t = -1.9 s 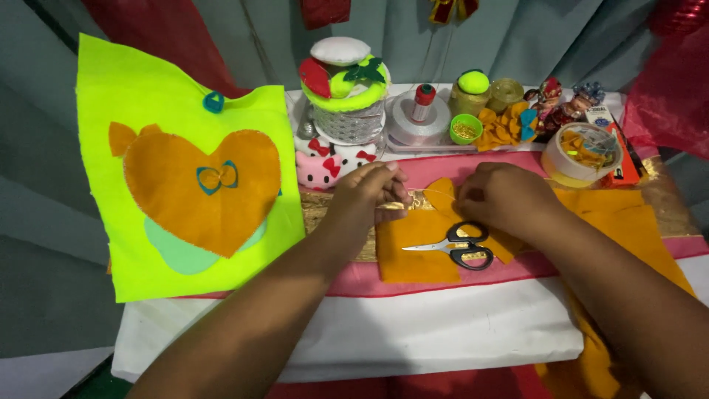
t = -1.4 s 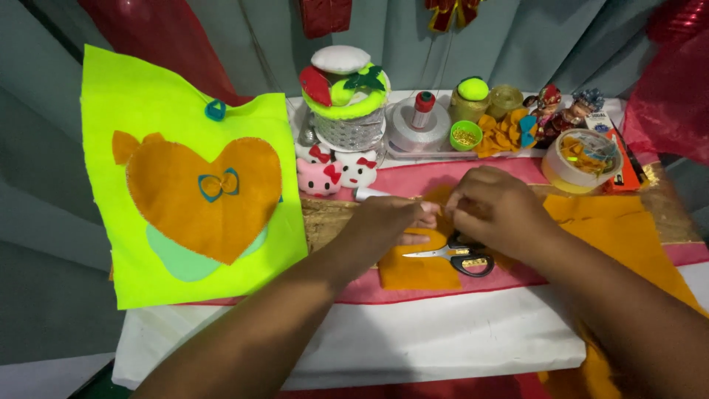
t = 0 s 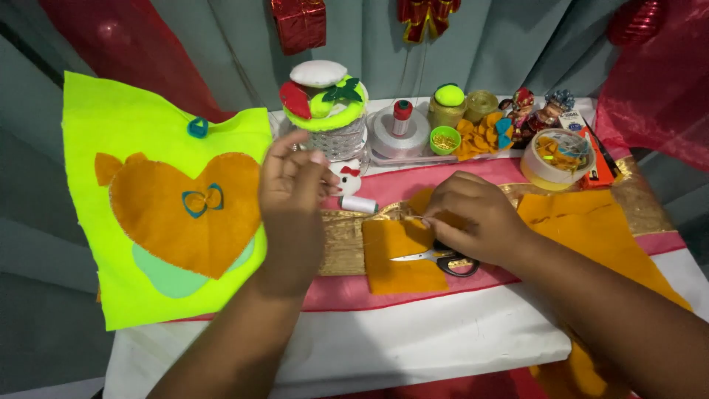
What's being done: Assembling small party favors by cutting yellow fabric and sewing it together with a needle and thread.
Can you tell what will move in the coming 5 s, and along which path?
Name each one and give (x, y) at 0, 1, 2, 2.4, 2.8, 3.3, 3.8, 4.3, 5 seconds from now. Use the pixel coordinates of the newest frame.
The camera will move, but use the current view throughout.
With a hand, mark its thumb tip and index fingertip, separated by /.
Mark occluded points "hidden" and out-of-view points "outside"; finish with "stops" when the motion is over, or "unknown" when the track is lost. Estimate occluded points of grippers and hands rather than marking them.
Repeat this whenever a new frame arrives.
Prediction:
small black-handled scissors: (441, 255) (441, 255) (441, 255) (441, 255) (441, 255) (441, 255) (439, 257) (474, 233) (436, 211)
needle with white thread: (382, 204) (418, 219) (410, 238) (410, 249) (430, 221) (421, 221) (369, 204) (384, 205) (393, 213)
left hand: (320, 158)/(311, 140) (418, 212)/(421, 208) (398, 201)/(413, 203) (400, 206)/(414, 208) (417, 218)/(425, 229) (403, 208)/(412, 221) (339, 167)/(352, 166) (372, 188)/(382, 190) (385, 198)/(394, 208)
right hand: (423, 219)/(427, 215) (419, 221)/(424, 218) (426, 270)/(434, 269) (438, 276)/(440, 273) (440, 211)/(431, 207) (444, 236)/(438, 227) (453, 268)/(430, 242) (489, 257)/(439, 218) (448, 229)/(422, 199)

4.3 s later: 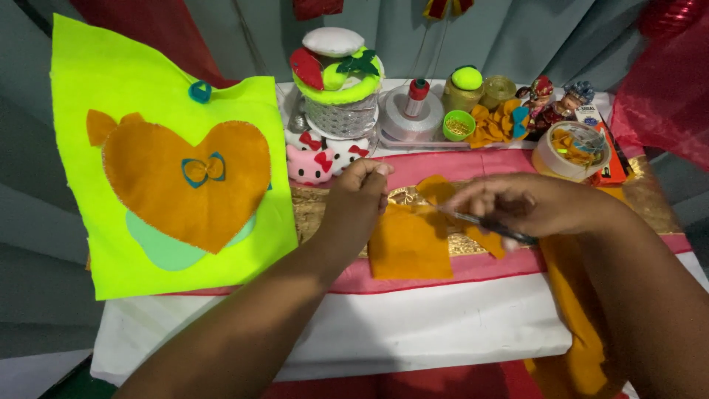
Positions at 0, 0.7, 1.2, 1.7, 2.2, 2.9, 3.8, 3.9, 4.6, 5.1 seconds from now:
small black-handled scissors: (490, 225) (450, 200) (452, 200) (452, 200) (454, 195) (438, 176) stops
needle with white thread: (395, 191) (404, 199) (404, 199) (404, 198) (405, 198) (438, 220) (436, 198) (436, 192) (426, 206) (430, 205)
left hand: (384, 171)/(394, 175) (397, 183)/(405, 195) (396, 184)/(406, 193) (396, 184)/(406, 191) (395, 184)/(405, 193) (424, 210)/(429, 219) (419, 196)/(431, 187) (410, 182)/(419, 172) (421, 193)/(423, 196) (416, 202)/(425, 204)
right hand: (500, 250)/(452, 208) (459, 219)/(435, 187) (461, 216)/(436, 186) (463, 213)/(434, 185) (465, 207)/(438, 179) (443, 183)/(433, 171) (445, 191)/(443, 189) (458, 180)/(455, 180) (440, 209)/(436, 208) (438, 204)/(433, 200)

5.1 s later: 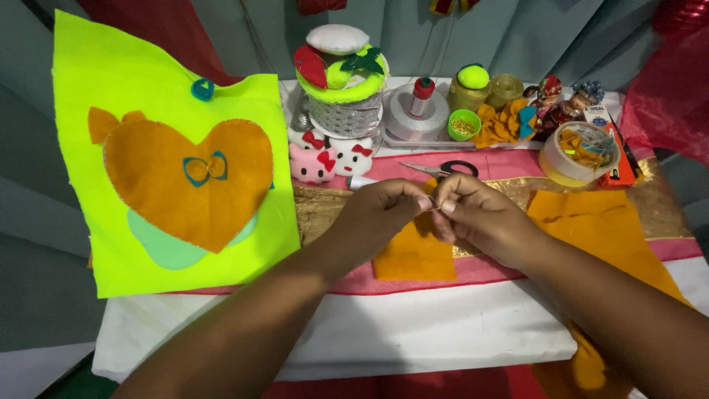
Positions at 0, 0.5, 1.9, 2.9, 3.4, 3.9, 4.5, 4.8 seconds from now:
left hand: (420, 203)/(430, 206) (422, 202)/(429, 202) (421, 197)/(428, 202) (423, 210)/(423, 199) (424, 204)/(426, 197) (418, 199)/(421, 204) (413, 194)/(418, 200) (411, 190)/(416, 193)
right hand: (443, 206)/(438, 202) (447, 195)/(440, 189) (439, 199)/(432, 191) (443, 196)/(437, 192) (439, 204)/(433, 199) (443, 203)/(436, 200) (429, 212)/(425, 208) (435, 212)/(431, 207)

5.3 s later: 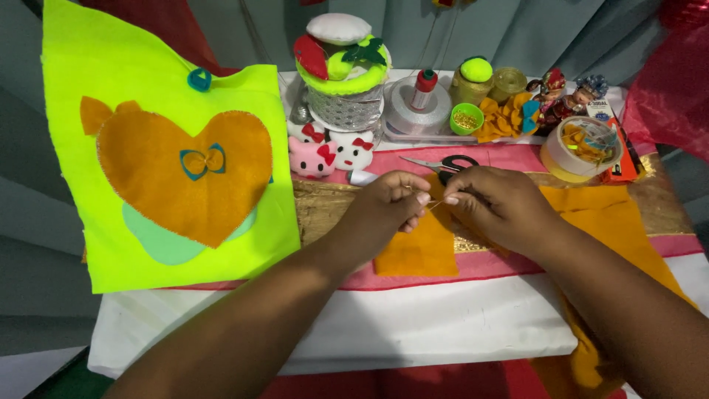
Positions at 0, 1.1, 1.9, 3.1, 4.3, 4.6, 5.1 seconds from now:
left hand: (423, 198)/(427, 189) (424, 191)/(432, 193) (422, 197)/(424, 178) (426, 214)/(430, 205) (427, 206)/(433, 203) (423, 193)/(433, 177) (431, 200)/(436, 187)
right hand: (450, 197)/(448, 192) (439, 199)/(438, 192) (434, 210)/(431, 194) (439, 203)/(438, 197) (450, 190)/(451, 187) (448, 192)/(448, 189) (445, 195)/(446, 192)

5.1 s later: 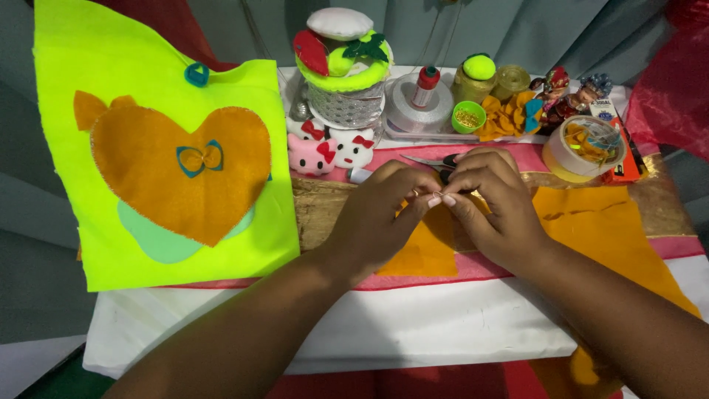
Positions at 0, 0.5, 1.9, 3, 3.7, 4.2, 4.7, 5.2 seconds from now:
needle with white thread: (441, 197) (441, 199) (437, 177) (429, 188) (440, 201) (442, 207) (440, 198) (435, 198)
left hand: (432, 200)/(438, 186) (432, 200)/(438, 191) (419, 179)/(423, 179) (414, 175)/(418, 176) (427, 194)/(426, 183) (439, 208)/(442, 213) (432, 197)/(438, 202) (426, 189)/(430, 192)
right hand: (447, 195)/(447, 191) (447, 196)/(447, 191) (456, 186)/(447, 179) (442, 197)/(441, 207) (454, 194)/(450, 189) (444, 197)/(442, 192) (444, 197)/(440, 184) (444, 201)/(441, 194)

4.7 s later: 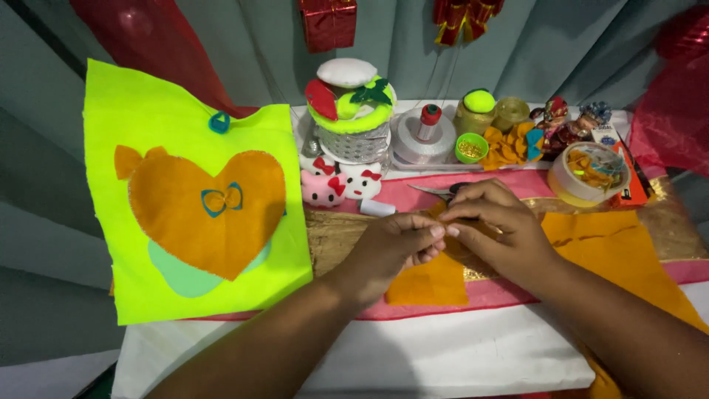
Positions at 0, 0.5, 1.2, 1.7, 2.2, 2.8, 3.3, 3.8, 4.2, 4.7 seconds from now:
needle with white thread: (445, 229) (441, 229) (438, 231) (441, 249) (444, 243) (444, 242) (437, 232) stops
left hand: (437, 229)/(444, 232) (432, 220)/(436, 223) (432, 223)/(432, 219) (430, 227)/(437, 214) (424, 240)/(434, 231) (429, 245)/(435, 246) (422, 228)/(431, 228) (433, 230)/(438, 228) (432, 230)/(434, 236) (433, 231)/(438, 236)
right hand: (450, 228)/(445, 216) (449, 232)/(446, 226) (440, 235)/(444, 221) (441, 256)/(440, 251) (448, 245)/(447, 237) (445, 240)/(444, 231) (447, 234)/(444, 231) (448, 237)/(446, 232) (440, 243)/(439, 230) (439, 236)/(437, 229)

